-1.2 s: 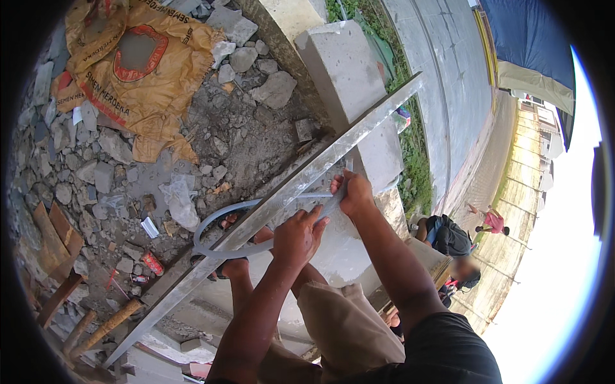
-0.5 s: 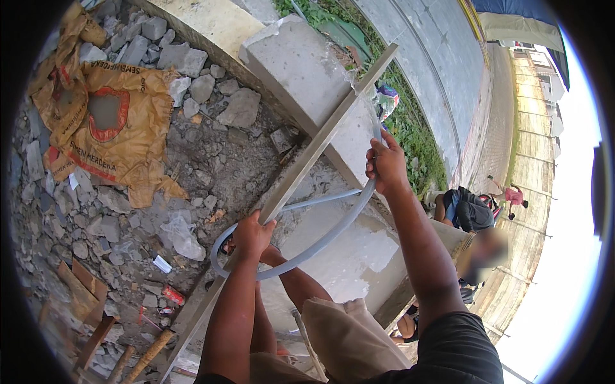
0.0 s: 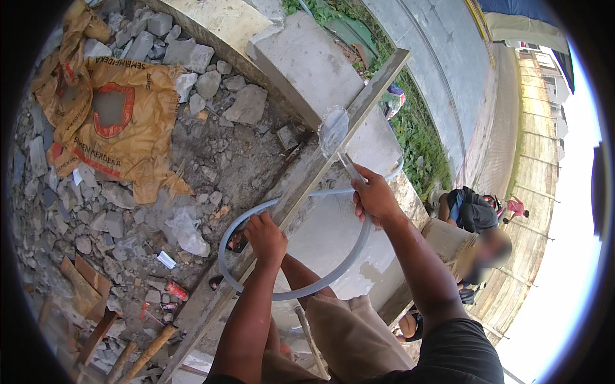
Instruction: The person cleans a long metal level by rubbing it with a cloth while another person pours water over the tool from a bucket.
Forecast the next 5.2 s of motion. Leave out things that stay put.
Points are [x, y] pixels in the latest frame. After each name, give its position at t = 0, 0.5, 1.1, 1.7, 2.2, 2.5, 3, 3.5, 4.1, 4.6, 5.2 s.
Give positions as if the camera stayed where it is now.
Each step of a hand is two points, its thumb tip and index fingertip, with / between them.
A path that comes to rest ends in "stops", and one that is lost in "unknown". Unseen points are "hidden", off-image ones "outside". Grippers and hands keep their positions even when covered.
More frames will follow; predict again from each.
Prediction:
long metal level: [281, 211] [278, 221] [280, 223] [239, 286] [210, 314] stops
translucent pale blue hose: [224, 269] [219, 270] [226, 259] [209, 296] [204, 291] [180, 266] [172, 285] [174, 301] [168, 245] [191, 215] [195, 229]
left hand: [277, 230]/[264, 214] [292, 226]/[268, 216] [288, 235]/[263, 227] [209, 315]/[209, 323] [223, 311]/[233, 298] [217, 315]/[225, 304] [227, 335]/[233, 332] [222, 337]/[231, 338] [225, 303]/[220, 300] [233, 301]/[223, 309] [261, 310]/[254, 312]
right hand: [356, 182]/[358, 166] [347, 197]/[351, 181] [387, 145]/[397, 133] [277, 284]/[271, 277] [261, 314]/[258, 312] [246, 319]/[249, 323] [223, 353]/[228, 353] [230, 341]/[235, 339] [239, 297]/[221, 288] [248, 273]/[244, 261] [194, 229]/[215, 225]

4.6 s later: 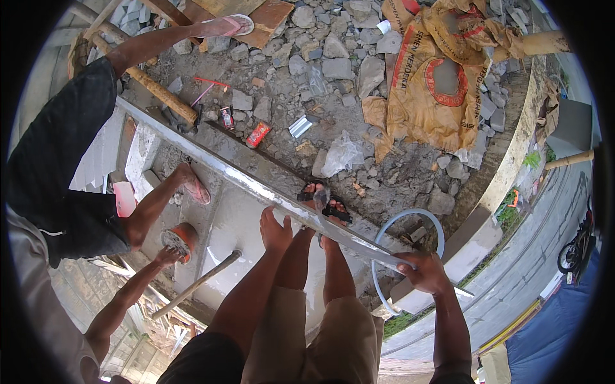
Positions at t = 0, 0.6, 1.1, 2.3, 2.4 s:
translucent pale blue hose: [435, 223] [406, 210] [411, 202] [382, 178] [381, 177]
left hand: [289, 217]/[273, 205] [274, 241]/[264, 230] [203, 298]/[193, 286] [197, 310]/[189, 306] [199, 310]/[191, 305]
right hand: [397, 267]/[396, 257] [416, 217]/[410, 226] [416, 223]/[415, 226] [377, 194]/[381, 186] [377, 194]/[380, 185]

